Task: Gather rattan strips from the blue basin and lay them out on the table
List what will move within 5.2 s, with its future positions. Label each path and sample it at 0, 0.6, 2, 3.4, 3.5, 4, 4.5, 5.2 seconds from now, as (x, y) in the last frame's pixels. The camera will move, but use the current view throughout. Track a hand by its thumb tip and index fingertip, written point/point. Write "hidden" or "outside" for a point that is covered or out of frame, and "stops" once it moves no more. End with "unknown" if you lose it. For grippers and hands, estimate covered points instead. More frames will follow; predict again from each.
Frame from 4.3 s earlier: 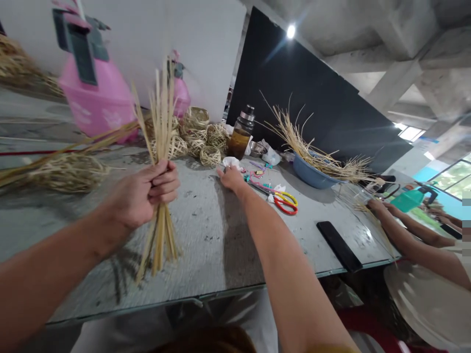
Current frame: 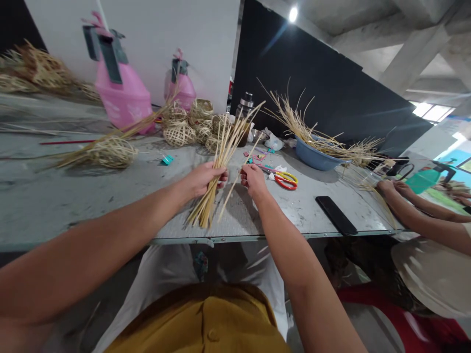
thin curved rattan strip: (240, 174) (234, 184) (235, 189) stops
right hand: (241, 169)/(244, 169) (235, 165)/(236, 169) (231, 163)/(235, 167) (229, 168)/(235, 168) (230, 167)/(235, 168) (231, 167)/(236, 169) (233, 167)/(236, 168) (229, 164)/(235, 168)

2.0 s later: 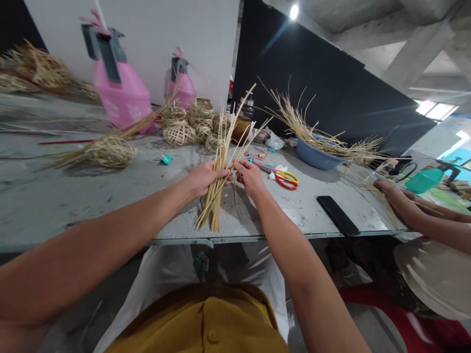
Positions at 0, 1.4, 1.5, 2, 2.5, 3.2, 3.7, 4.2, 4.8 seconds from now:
pale rattan strip: (235, 162) (230, 160) (230, 160) (233, 166) (235, 166) (235, 164) (235, 165) (236, 162) (272, 151)
right hand: (231, 162)/(235, 167) (229, 167)/(235, 168) (230, 166)/(235, 168) (231, 167)/(236, 168) (233, 166)/(237, 168) (230, 163)/(236, 167) (232, 166)/(235, 170) (231, 162)/(233, 165) (273, 146)/(274, 151)

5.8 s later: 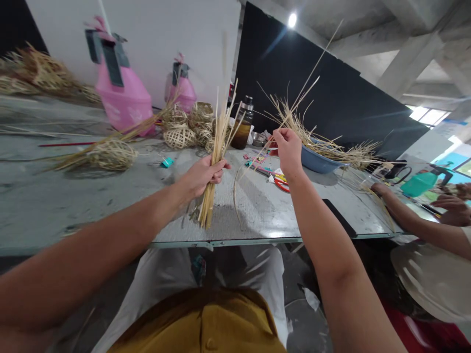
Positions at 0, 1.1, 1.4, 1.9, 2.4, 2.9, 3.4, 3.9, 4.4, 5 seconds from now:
bundle of rattan strips: (215, 171) (214, 172) (201, 166) (196, 162) (202, 168) (205, 170) (206, 171) (211, 176) (210, 175) (216, 174)
pale rattan strip: (278, 132) (229, 150) (230, 165) (222, 180) (225, 187) (228, 186) (224, 192) stops
left hand: (228, 164)/(223, 164) (231, 170)/(225, 168) (214, 158)/(211, 160) (210, 153)/(207, 154) (218, 162)/(214, 162) (221, 165)/(216, 165) (221, 168)/(218, 167) (226, 179)/(222, 175) (224, 173)/(221, 172) (227, 173)/(230, 169)
right hand: (274, 132)/(274, 135) (230, 150)/(232, 152) (232, 168)/(234, 169) (224, 185)/(229, 185) (225, 189)/(230, 187) (227, 188)/(230, 189) (234, 177)/(233, 181) (239, 200)/(236, 198) (239, 196)/(235, 195) (229, 162)/(229, 168)

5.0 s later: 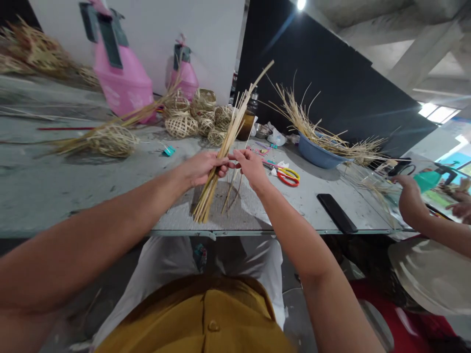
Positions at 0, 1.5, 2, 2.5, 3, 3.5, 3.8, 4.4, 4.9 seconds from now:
bundle of rattan strips: (219, 165) (218, 162) (211, 161) (194, 148) (196, 149) (205, 154) (210, 154) (210, 158) (204, 157)
thin rattan strip: hidden (234, 149) (237, 151) (225, 169) (219, 178) (218, 184) stops
yellowish rattan strip: hidden hidden hidden hidden hidden hidden (227, 133) (234, 140) (246, 151)
left hand: (230, 164)/(234, 160) (232, 160)/(232, 157) (224, 156)/(222, 154) (206, 141)/(203, 137) (210, 142)/(205, 141) (216, 148)/(217, 146) (225, 149)/(224, 149) (224, 154)/(228, 154) (221, 152)/(218, 151)
right hand: (233, 153)/(232, 159) (234, 146)/(237, 151) (243, 147)/(247, 147) (226, 152)/(232, 153) (218, 168)/(224, 165) (221, 156)/(221, 158) (222, 138)/(222, 142) (227, 143)/(229, 149) (242, 148)/(244, 151)

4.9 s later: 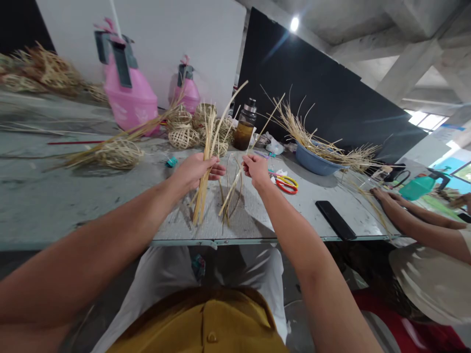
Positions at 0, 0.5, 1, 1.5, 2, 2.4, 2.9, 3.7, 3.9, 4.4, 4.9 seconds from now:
yellowish rattan strip: (246, 161) (249, 166) (240, 166) (241, 168) (247, 172) (250, 180) (249, 192) (246, 192) stops
thin rattan strip: hidden hidden hidden hidden hidden hidden hidden hidden hidden (234, 153) (260, 164)
right hand: (242, 158)/(244, 161) (248, 163)/(248, 164) (238, 161)/(242, 163) (239, 158)/(242, 160) (245, 161)/(249, 163) (248, 172)/(253, 172) (245, 179)/(250, 178) (244, 183)/(249, 181) (246, 169)/(248, 171) (229, 155)/(231, 157) (255, 167)/(260, 168)

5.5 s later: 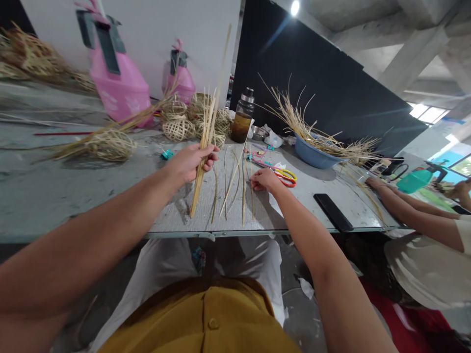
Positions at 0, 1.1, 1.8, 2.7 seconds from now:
long curved rattan strip: hidden (218, 141) (228, 142) (225, 142)
left hand: (213, 151)/(217, 151) (226, 155)/(224, 156) (221, 150)/(222, 153) (225, 153)/(222, 149)
right hand: (249, 181)/(252, 179) (223, 150)/(223, 152) (226, 142)/(227, 148) (225, 142)/(232, 143)

